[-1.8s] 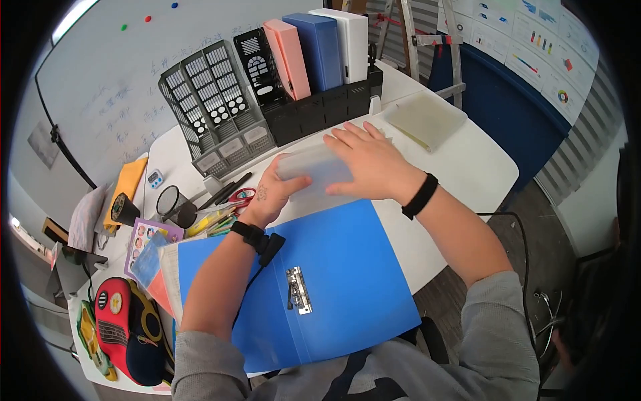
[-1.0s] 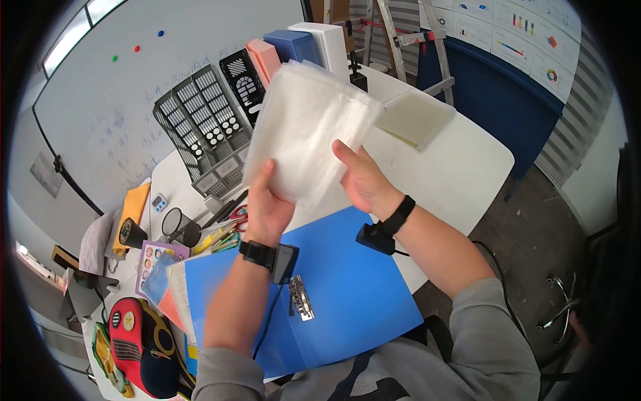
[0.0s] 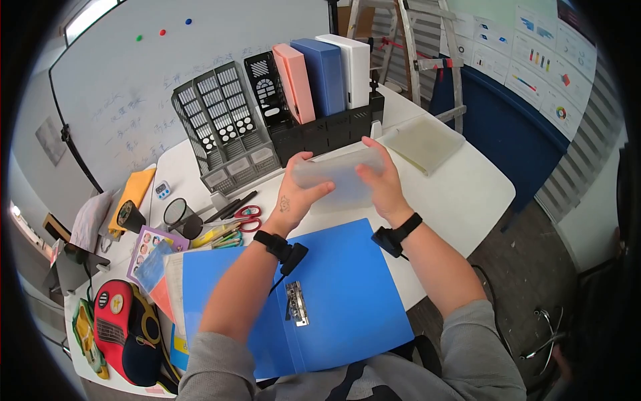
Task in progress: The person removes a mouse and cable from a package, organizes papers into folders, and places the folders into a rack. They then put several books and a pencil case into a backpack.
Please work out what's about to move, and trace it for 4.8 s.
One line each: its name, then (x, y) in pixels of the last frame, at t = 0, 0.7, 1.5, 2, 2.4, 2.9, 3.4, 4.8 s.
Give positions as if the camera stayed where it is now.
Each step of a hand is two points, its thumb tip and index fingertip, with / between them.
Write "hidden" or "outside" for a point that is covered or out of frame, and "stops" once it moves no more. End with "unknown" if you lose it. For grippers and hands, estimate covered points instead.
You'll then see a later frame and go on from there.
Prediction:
left hand: (332, 185)/(314, 157) (336, 178)/(313, 152) (299, 140)/(303, 134) (334, 172)/(314, 155) (335, 176)/(318, 159) (333, 185)/(318, 163) (331, 196)/(324, 174) (324, 185)/(322, 175)
right hand: (357, 165)/(363, 140) (374, 139)/(368, 137) (369, 129)/(364, 130) (377, 140)/(361, 144) (366, 152)/(362, 148) (348, 183)/(359, 157) (357, 194)/(356, 172) (360, 191)/(360, 179)

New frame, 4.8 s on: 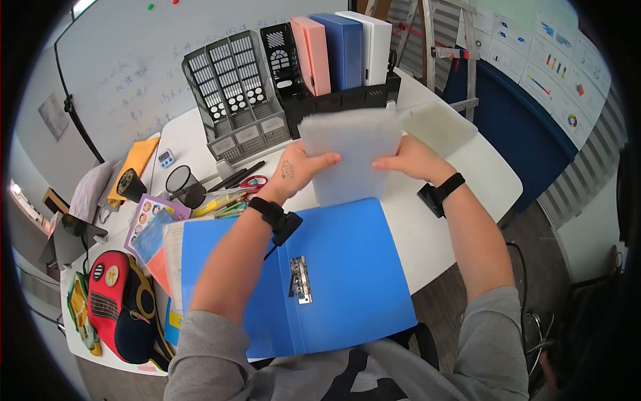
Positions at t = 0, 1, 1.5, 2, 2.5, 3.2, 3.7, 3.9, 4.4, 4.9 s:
stack of clear plastic sleeves: (352, 155) (359, 159) (353, 155) (369, 187) (356, 235) (320, 201) (368, 275) (387, 296) (355, 238) (370, 275)
left hand: (339, 157)/(336, 147) (345, 163)/(340, 142) (344, 154)/(335, 135) (338, 187)/(344, 184) (342, 240)/(344, 221) (281, 211)/(289, 189) (279, 266)/(274, 146) (355, 305)/(351, 264) (328, 238)/(328, 221) (282, 299)/(288, 271)
right hand: (375, 166)/(375, 155) (379, 168)/(373, 153) (375, 164)/(370, 152) (399, 184)/(386, 174) (392, 232)/(381, 210) (368, 303)/(371, 246) (413, 250)/(401, 241) (405, 262)/(394, 252) (403, 244)/(380, 222) (395, 265)/(384, 248)

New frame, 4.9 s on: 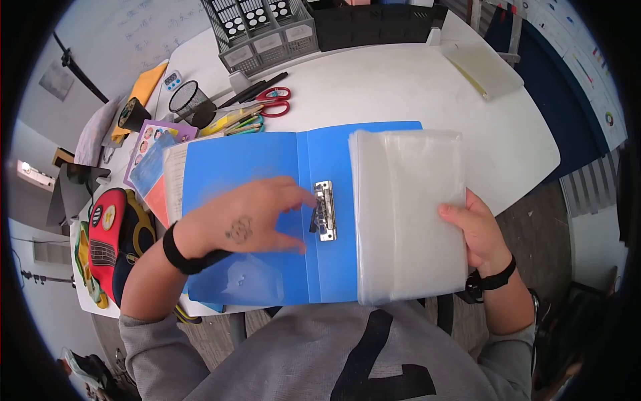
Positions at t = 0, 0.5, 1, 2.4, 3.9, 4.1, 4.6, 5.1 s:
stack of clear plastic sleeves: (409, 216) (396, 223) (396, 224) (380, 213) (380, 200) (364, 227) (404, 265) (380, 234)
left hand: (301, 237)/(312, 201) (309, 222)/(319, 209) (306, 172)/(312, 160) (322, 224)/(330, 200) (334, 227)/(342, 198) (337, 240)/(348, 225) (366, 278)/(378, 255) (335, 247)/(340, 260)
right hand: (441, 208)/(428, 185) (421, 219)/(413, 197) (421, 218)/(416, 196) (405, 210)/(397, 187) (422, 207)/(412, 174) (442, 234)/(477, 108) (391, 237)/(390, 214) (351, 197)/(342, 183)

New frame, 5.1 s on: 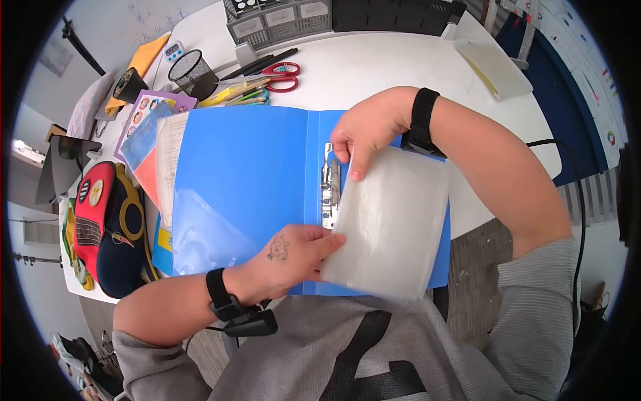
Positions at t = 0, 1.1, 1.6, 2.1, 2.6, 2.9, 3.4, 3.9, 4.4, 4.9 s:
stack of clear plastic sleeves: (389, 223) (379, 221) (370, 224) (370, 220) (367, 213) (364, 208) (361, 199) stops
left hand: (342, 233)/(344, 248) (342, 237)/(331, 258) (343, 214)/(332, 260) (341, 216)/(331, 258) (348, 218)/(329, 260) (345, 216)/(322, 261) (340, 238)/(310, 268) (299, 135)/(290, 129) (286, 217)/(302, 198) (286, 251)/(310, 217)
right hand: (361, 181)/(350, 166) (346, 172)/(332, 148) (349, 173)/(330, 148) (343, 170)/(323, 143) (332, 167)/(315, 145) (326, 157)/(310, 140) (318, 149)/(307, 132) (318, 147)/(312, 130) stops

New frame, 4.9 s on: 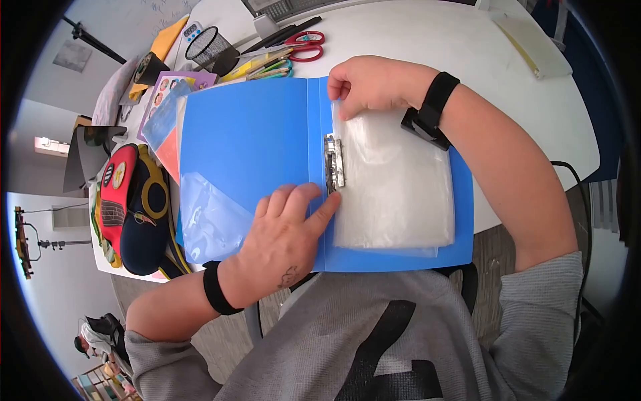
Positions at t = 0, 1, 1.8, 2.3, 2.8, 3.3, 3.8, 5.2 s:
light blue clip folder: (317, 172) (317, 172) (319, 158) (395, 166) (446, 149) outside hidden hidden
left hand: (307, 231)/(333, 196) (161, 254)/(147, 229) (147, 320)/(140, 237) (377, 264)/(393, 221) (355, 225)/(367, 182) (443, 122)/(417, 61) (350, 93)/(357, 87) (364, 102)/(375, 105)
right hand: (345, 119)/(339, 102) (403, 261)/(405, 199) (451, 254)/(440, 264) (442, 251)/(424, 257) (497, 271)/(484, 250) (430, 117)/(488, 25) unknown

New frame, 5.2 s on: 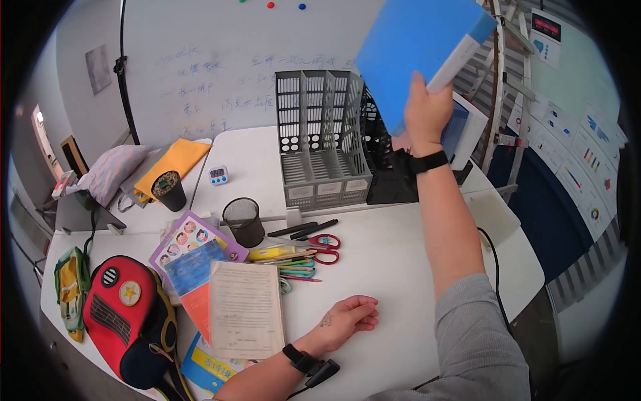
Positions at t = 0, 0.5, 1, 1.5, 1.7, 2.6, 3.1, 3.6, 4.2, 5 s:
light blue clip folder: (421, 50) (395, 74) (413, 91) (359, 98) (355, 114) (358, 120) (363, 124) (361, 124) (365, 128) (365, 128)
translucent pale yellow notebook: (495, 215) (495, 215) (495, 215) (495, 215) (495, 215) (495, 215) (495, 215) (495, 215) (495, 215) (485, 316)
right hand: (414, 75)/(425, 70) (399, 94)/(411, 89) (419, 108)/(430, 101) (355, 115)/(366, 104) (350, 130)/(362, 118) (339, 186)/(347, 181) (341, 187)/(350, 182) (341, 184)/(349, 179) (425, 191)/(426, 193) (504, 344)/(502, 331)

